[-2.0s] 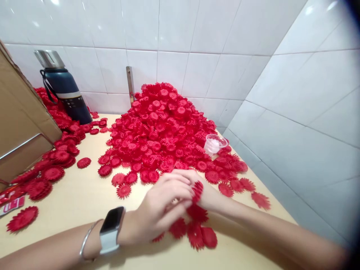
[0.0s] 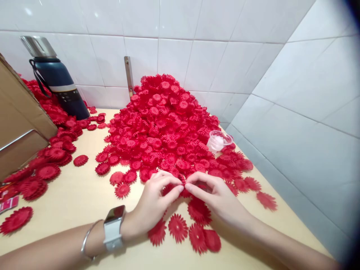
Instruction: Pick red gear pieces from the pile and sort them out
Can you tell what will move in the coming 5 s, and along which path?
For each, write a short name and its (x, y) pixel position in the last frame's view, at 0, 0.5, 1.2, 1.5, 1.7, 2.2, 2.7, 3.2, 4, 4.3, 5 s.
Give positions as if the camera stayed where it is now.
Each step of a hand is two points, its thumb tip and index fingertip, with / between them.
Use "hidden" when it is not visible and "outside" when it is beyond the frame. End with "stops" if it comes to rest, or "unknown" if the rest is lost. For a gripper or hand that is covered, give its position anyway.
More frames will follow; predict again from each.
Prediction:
stack of red gear pieces: (182, 187) (182, 187) (182, 188) (182, 186) (183, 187) (177, 189) (183, 188) (182, 187) (174, 188) (177, 188) (175, 185)
right hand: (185, 185)/(186, 191) (187, 185)/(187, 191) (184, 189)/(186, 190) (188, 184)/(186, 188) (188, 186)/(189, 191) (193, 178)/(194, 185) (187, 188)/(189, 195) (187, 189)/(187, 193) (204, 163)/(205, 168) (204, 163)/(208, 169) (194, 176)/(194, 171)

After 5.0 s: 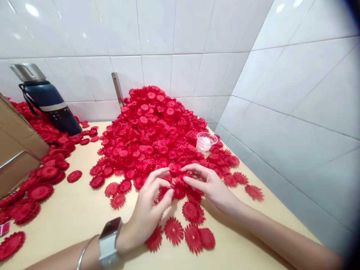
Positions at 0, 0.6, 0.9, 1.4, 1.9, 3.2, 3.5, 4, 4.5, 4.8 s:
stack of red gear pieces: (166, 189) (165, 185) (174, 188) (161, 186) (172, 187) (175, 191) stops
left hand: (172, 191)/(175, 195) (167, 183)/(169, 182) (171, 189)/(179, 192) (168, 182)/(168, 187) (176, 193)/(172, 177) (179, 193)/(179, 190) (179, 193)/(178, 190) (180, 194)/(178, 191) stops
right hand: (182, 178)/(183, 174) (184, 173)/(184, 178) (180, 182)/(180, 180) (188, 171)/(187, 168) (181, 185)/(181, 187) (180, 187)/(180, 193) (181, 188)/(178, 193) (182, 192)/(179, 195) (185, 189)/(183, 195) (183, 195)/(181, 194)

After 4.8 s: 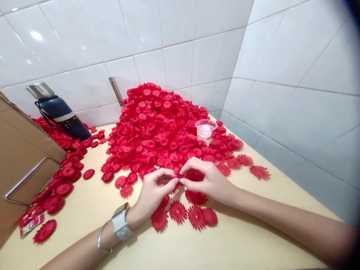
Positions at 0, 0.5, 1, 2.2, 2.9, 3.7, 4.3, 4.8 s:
stack of red gear pieces: (176, 178) (176, 179) (178, 181) (176, 181) (169, 179) (175, 180) (169, 178) (173, 180)
right hand: (182, 180)/(181, 179) (185, 177)/(182, 179) (181, 179)/(181, 182) (181, 179)/(182, 183) (194, 155)/(197, 158) (181, 178)/(182, 180) (196, 149)/(199, 153) (182, 173)/(185, 175)

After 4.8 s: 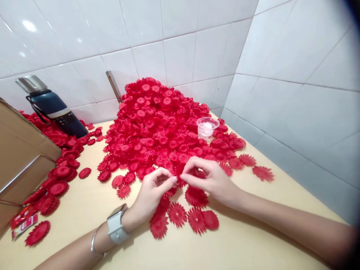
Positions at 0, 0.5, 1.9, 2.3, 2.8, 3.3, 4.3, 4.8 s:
stack of red gear pieces: (172, 181) (176, 180) (176, 182) (172, 181) (170, 180) (174, 180) (157, 172) (159, 169)
left hand: (178, 178)/(175, 183) (180, 181)/(180, 185) (178, 178)/(177, 175) (176, 179)/(173, 177) (177, 180)/(176, 176) (174, 178)/(176, 181) (165, 169)/(164, 169) (166, 168)/(165, 165)
right hand: (182, 174)/(185, 176) (182, 176)/(180, 181) (187, 178)/(182, 183) (183, 177)/(182, 172) (183, 171)/(196, 184) (182, 177)/(190, 187) (188, 163)/(185, 161) (184, 177)/(176, 168)

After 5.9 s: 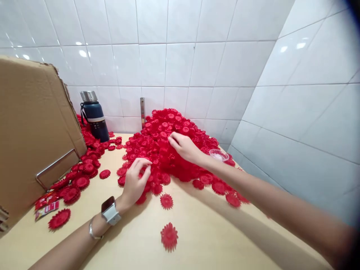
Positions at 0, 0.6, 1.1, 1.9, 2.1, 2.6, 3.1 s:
stack of red gear pieces: (145, 170) (134, 165) (127, 159) (48, 194) (45, 219) (78, 195) (89, 210)
left hand: (150, 168)/(153, 166) (139, 162)/(143, 158) (131, 156)/(135, 153) (62, 187)/(64, 187) (57, 214)/(57, 214) (88, 196)/(87, 185) (97, 191)/(95, 179)
right hand: (169, 142)/(168, 146) (160, 209)/(151, 180) (158, 187)/(158, 186) (183, 151)/(182, 144) (185, 158)/(183, 150) (181, 174)/(180, 168) (185, 190)/(180, 185)

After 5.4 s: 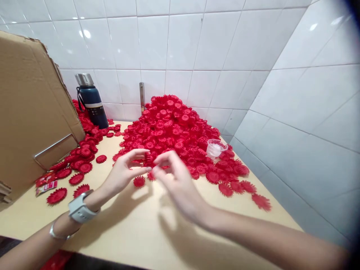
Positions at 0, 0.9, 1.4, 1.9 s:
left hand: (151, 168)/(150, 154) (157, 212)/(163, 210) unknown
right hand: (156, 169)/(155, 165) (189, 165)/(188, 162) (190, 169)/(190, 162) (189, 174)/(188, 165)

